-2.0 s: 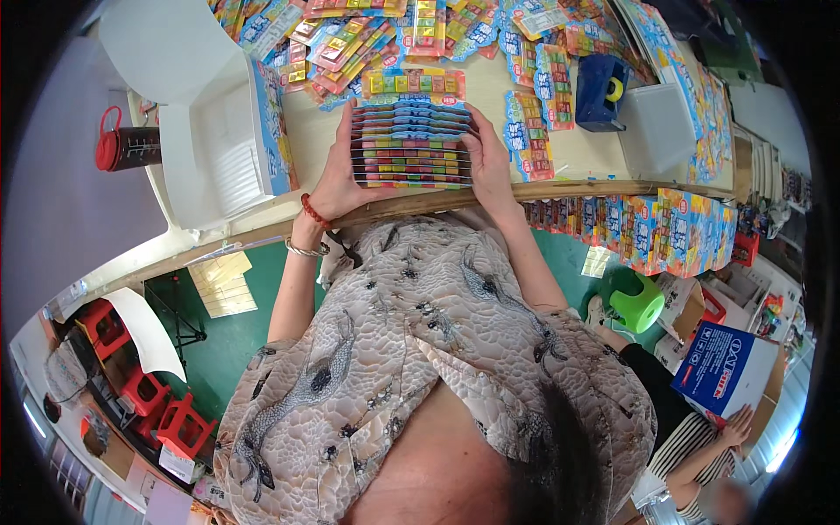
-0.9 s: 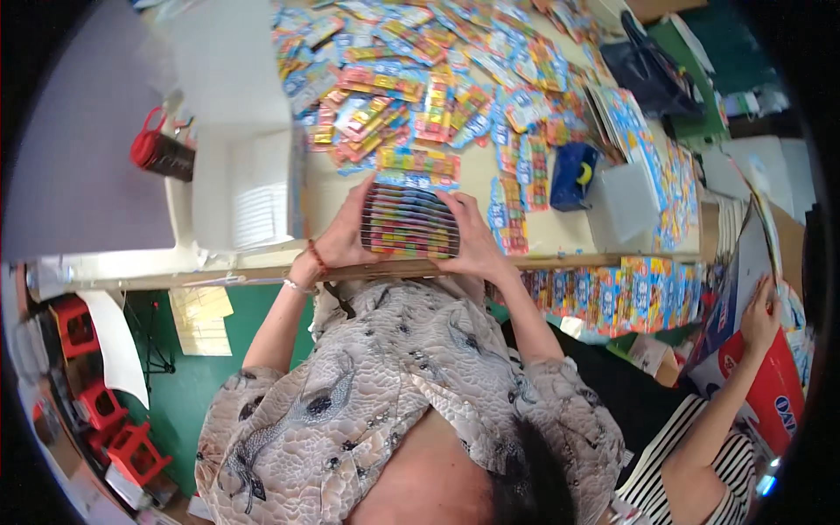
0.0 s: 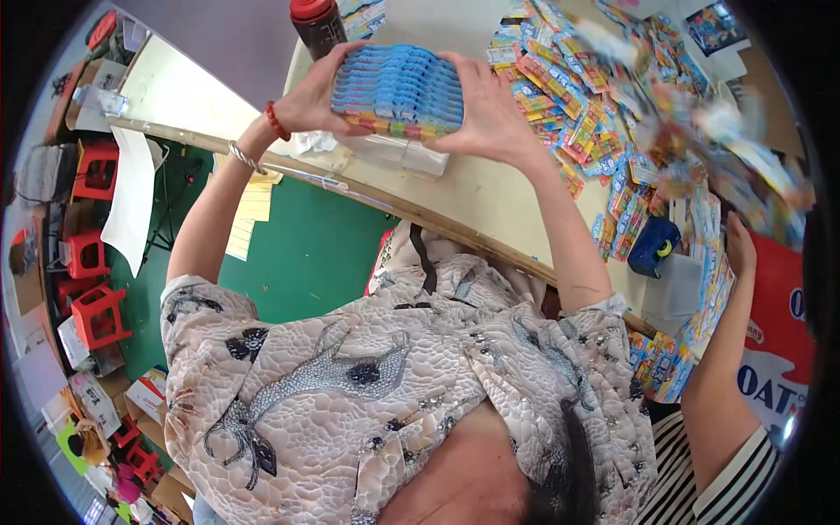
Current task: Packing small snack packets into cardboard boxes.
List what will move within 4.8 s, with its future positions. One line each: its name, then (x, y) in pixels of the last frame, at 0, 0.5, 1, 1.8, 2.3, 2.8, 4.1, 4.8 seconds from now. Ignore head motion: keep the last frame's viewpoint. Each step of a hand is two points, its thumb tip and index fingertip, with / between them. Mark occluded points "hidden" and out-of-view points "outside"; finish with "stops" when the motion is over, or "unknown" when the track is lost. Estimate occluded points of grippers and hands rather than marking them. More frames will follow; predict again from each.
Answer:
stack of colorful snack packets: (396, 91) (416, 138) (423, 144) (418, 148) (422, 157) (427, 161) (423, 126) (423, 126)
open white cardboard display box: (400, 138) (400, 138) (400, 138) (400, 138) (400, 138) (426, 124) (417, 101) (417, 101)
left hand: (363, 130)/(372, 43) (378, 166)/(406, 96) (388, 175)/(415, 95) (386, 150)/(412, 101) (394, 191)/(413, 104) (383, 182)/(406, 116) (526, 233)/(562, 184) (524, 230)/(547, 174)
right hand: (433, 136)/(446, 55) (441, 187)/(460, 107) (447, 169)/(453, 162) (446, 165)/(444, 162) (440, 147)/(446, 138) (471, 144)/(493, 109) (550, 197)/(597, 193) (595, 234)/(611, 225)

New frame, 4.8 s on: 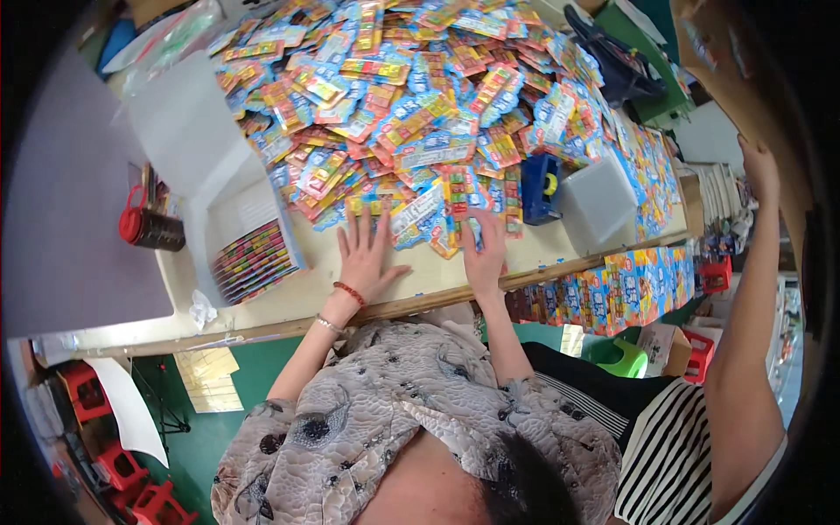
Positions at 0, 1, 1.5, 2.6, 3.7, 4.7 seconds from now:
stack of colorful snack packets: hidden hidden (398, 267) (383, 255) (382, 278) (381, 284)
left hand: (405, 268)/(385, 211) (387, 157)/(361, 141) (377, 273)/(370, 257) (367, 275)/(353, 253) (371, 300)/(352, 249) (361, 298)/(354, 268)
right hand: (464, 227)/(472, 208) (478, 207)/(462, 196) (453, 206)/(457, 183) (431, 250)/(426, 224) (383, 249)/(376, 242) (401, 184)/(398, 181)

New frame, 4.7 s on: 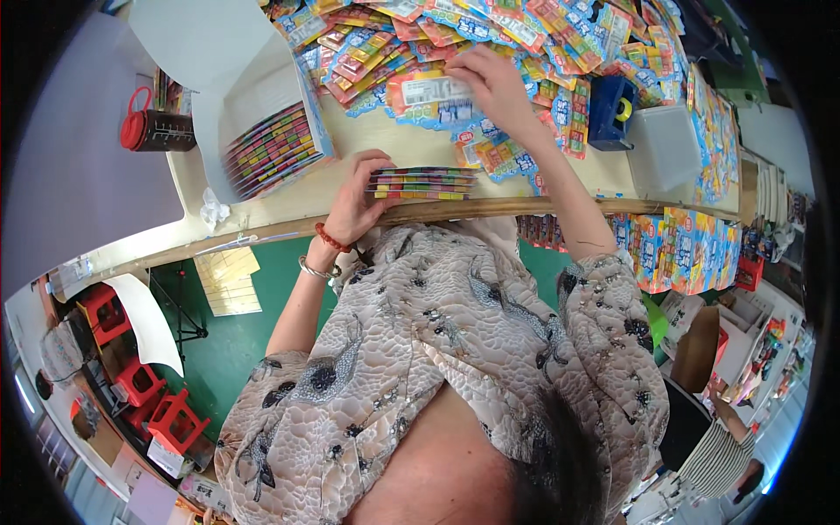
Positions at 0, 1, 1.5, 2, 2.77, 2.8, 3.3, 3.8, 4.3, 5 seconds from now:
stack of colorful snack packets: (420, 184) (424, 187) (424, 186) (428, 180) (425, 160) (426, 160) (432, 165) (432, 176) (433, 167) (436, 167)
left hand: (395, 198)/(391, 163) (400, 203)/(401, 167) (405, 202)/(386, 130) (406, 203)/(406, 159) (405, 200)/(390, 141) (407, 200)/(393, 140) (402, 189)/(395, 137) (416, 196)/(409, 143) stops
right hand: (455, 74)/(451, 70) (538, 143)/(547, 138) (394, 150)/(390, 137) (501, 148)/(490, 111) (530, 85)/(540, 61) (538, 70)/(550, 45) (543, 54)/(539, 33) (479, 79)/(464, 68) (546, 69)/(539, 33) (502, 130)/(487, 99)

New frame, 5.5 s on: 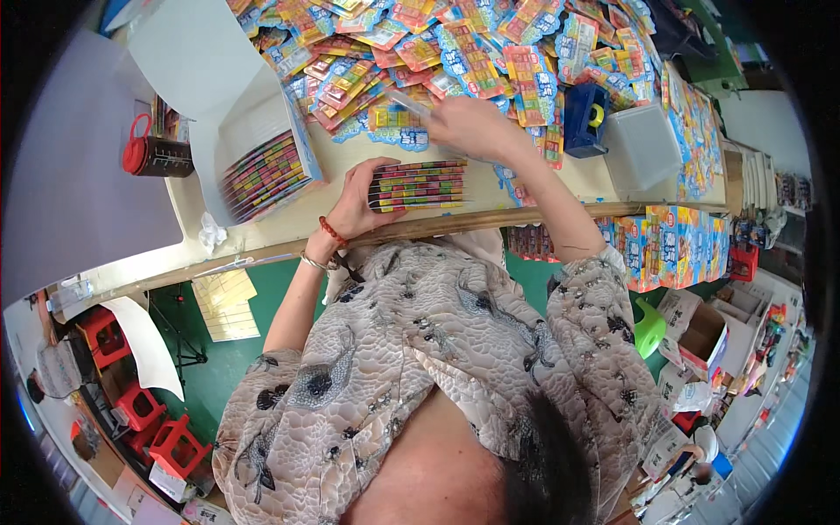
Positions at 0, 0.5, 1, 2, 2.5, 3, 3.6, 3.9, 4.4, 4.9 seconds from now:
left hand: (402, 213)/(396, 162) (400, 215)/(398, 164) (400, 219)/(380, 143) (407, 217)/(359, 130) (409, 215)/(369, 129) (398, 217)/(373, 142) (398, 216)/(375, 143) (398, 217)/(371, 139) (400, 214)/(375, 143) (405, 214)/(384, 149)
right hand: (424, 135)/(443, 122) (507, 162)/(499, 142) (468, 88)/(451, 55) (492, 155)/(454, 138) (511, 163)/(470, 129) (488, 156)/(474, 130) (469, 168)/(465, 138) (471, 167)/(467, 141) (472, 167)/(470, 138) (459, 215)/(452, 148)

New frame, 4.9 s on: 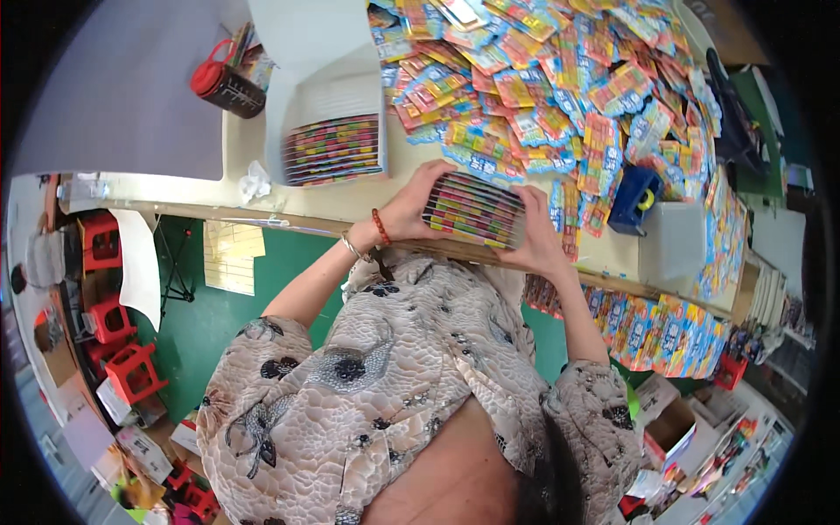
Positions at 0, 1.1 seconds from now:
stack of colorful snack packets: (474, 210) (334, 81)
left hand: (450, 233)/(454, 166) (330, 112)/(311, 54)
right hand: (498, 250)/(515, 187) (352, 95)/(324, 57)

